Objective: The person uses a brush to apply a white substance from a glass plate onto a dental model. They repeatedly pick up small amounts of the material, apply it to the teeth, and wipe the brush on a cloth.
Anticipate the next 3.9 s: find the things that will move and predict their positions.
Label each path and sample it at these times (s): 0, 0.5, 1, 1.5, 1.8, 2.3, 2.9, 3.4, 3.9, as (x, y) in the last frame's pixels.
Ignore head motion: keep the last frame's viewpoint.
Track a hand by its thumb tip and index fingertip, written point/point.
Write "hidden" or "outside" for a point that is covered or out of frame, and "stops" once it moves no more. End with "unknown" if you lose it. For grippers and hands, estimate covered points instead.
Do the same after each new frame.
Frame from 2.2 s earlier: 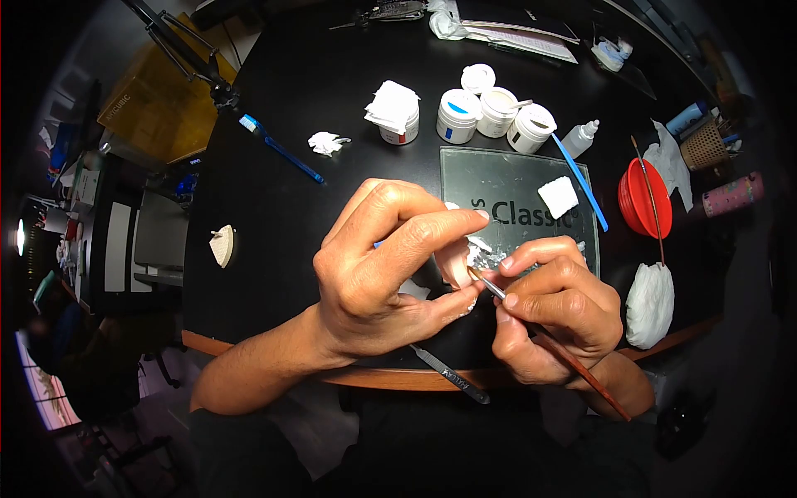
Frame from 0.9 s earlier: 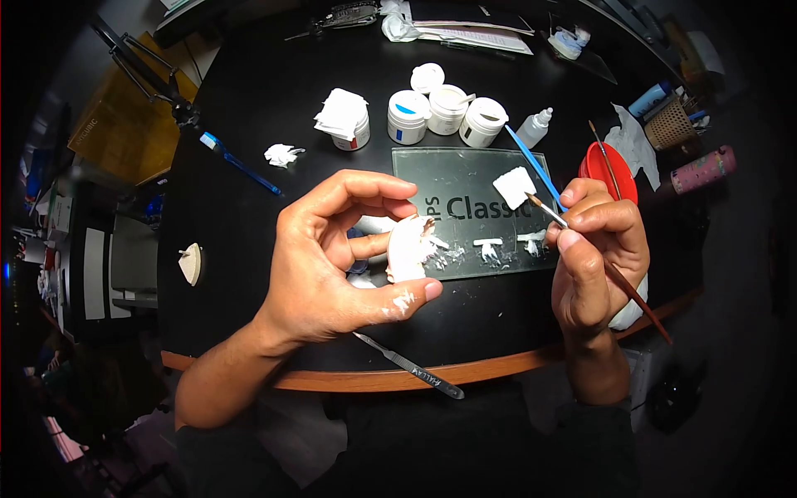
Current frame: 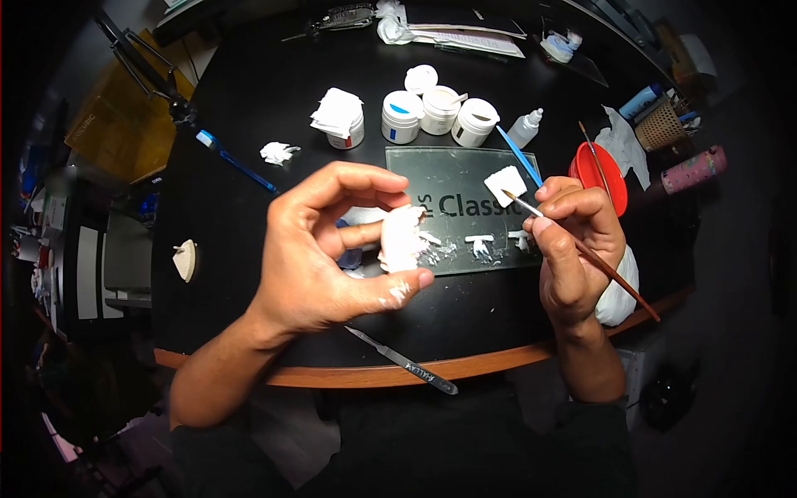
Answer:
pale plaster dental model: (401, 239) (362, 200) (378, 215) (380, 218) (382, 219) (392, 231) (403, 251) stops
fine brush with reddish-brown wooden handle: (583, 251) (495, 298) (491, 292) (491, 291) (490, 291) (529, 289) (519, 288) (509, 299) (509, 300)
left hand: (422, 282)/(404, 183) (384, 240)/(360, 141) (400, 269)/(379, 160) (402, 272)/(382, 163) (401, 270)/(383, 166) (406, 281)/(402, 170) (410, 304)/(421, 183) stops
right hand: (535, 230)/(547, 212) (451, 272)/(468, 276) (450, 270)/(466, 276) (448, 270)/(466, 276) (448, 271)/(464, 274) (493, 273)/(499, 261) (472, 283)/(475, 272) (465, 288)/(467, 280) (466, 290)/(466, 282)

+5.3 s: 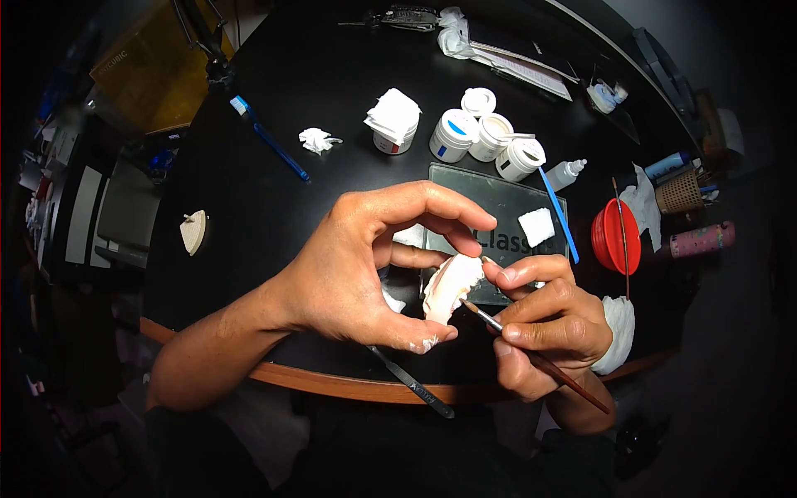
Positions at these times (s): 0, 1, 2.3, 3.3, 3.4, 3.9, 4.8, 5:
fine brush with reddish-brown wooden handle: (534, 356) (548, 346) (537, 358) (539, 354) (540, 355) (528, 366) stops

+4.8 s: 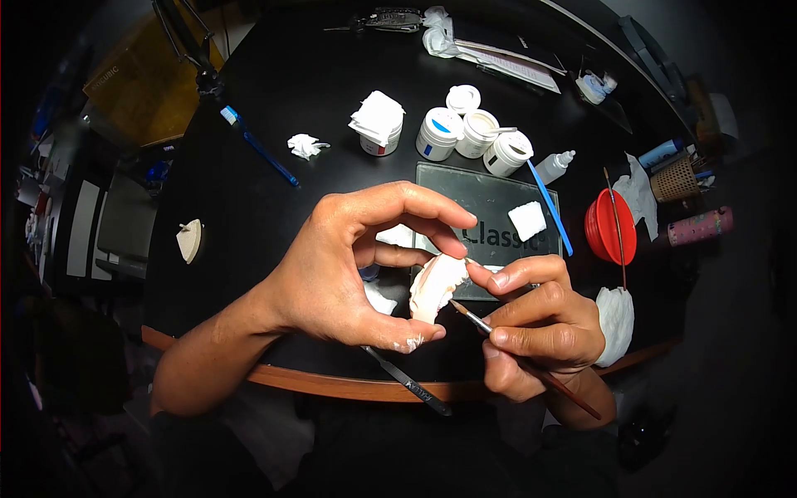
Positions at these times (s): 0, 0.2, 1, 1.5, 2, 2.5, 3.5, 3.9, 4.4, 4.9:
fine brush with reddish-brown wooden handle: (524, 360) (523, 360) (546, 346) (527, 363) (519, 368) (516, 371) (516, 376) (534, 369) (532, 373) (540, 372)
right hand: (480, 341)/(488, 335) (480, 340)/(486, 335) (500, 324)/(511, 320) (480, 344)/(494, 333) (469, 351)/(483, 338) (467, 354)/(481, 345) (472, 354)/(483, 348) (491, 346)/(504, 344) (491, 349)/(497, 349) (500, 349)/(507, 346)

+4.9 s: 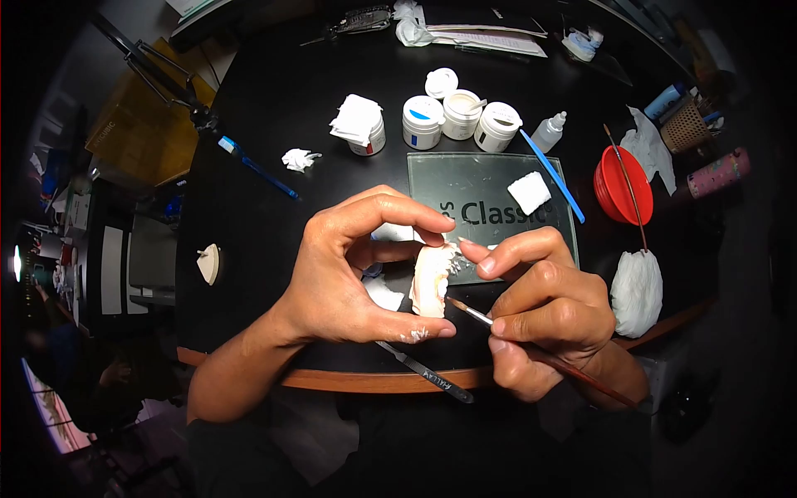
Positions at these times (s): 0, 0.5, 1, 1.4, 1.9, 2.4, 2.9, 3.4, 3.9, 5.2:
pale plaster dental model: (432, 279) (420, 248) (444, 243) (449, 245) (444, 241) (445, 249) (450, 255) (451, 255) (455, 257) (467, 279)
fine brush with reddish-brown wooden handle: (539, 354) (528, 289) (550, 271) (560, 275) (491, 366) (578, 295) (578, 317) (575, 317) (605, 228) (593, 196)
left hand: (446, 327)/(450, 227) (453, 285)/(419, 194) (450, 288)/(426, 212) (443, 284)/(427, 227) (439, 280)/(420, 231) (441, 279)/(423, 250) (436, 281)/(437, 259) (438, 280)/(438, 257) (445, 292)/(437, 239) (453, 314)/(454, 256)
right hand: (496, 332)/(497, 328) (449, 291)/(450, 256) (480, 258)/(485, 230) (488, 261)/(497, 229) (454, 340)/(444, 328) (510, 286)/(521, 266) (517, 297)/(529, 288) (511, 294)/(526, 284) (538, 230)/(539, 216) (554, 221)/(518, 234)

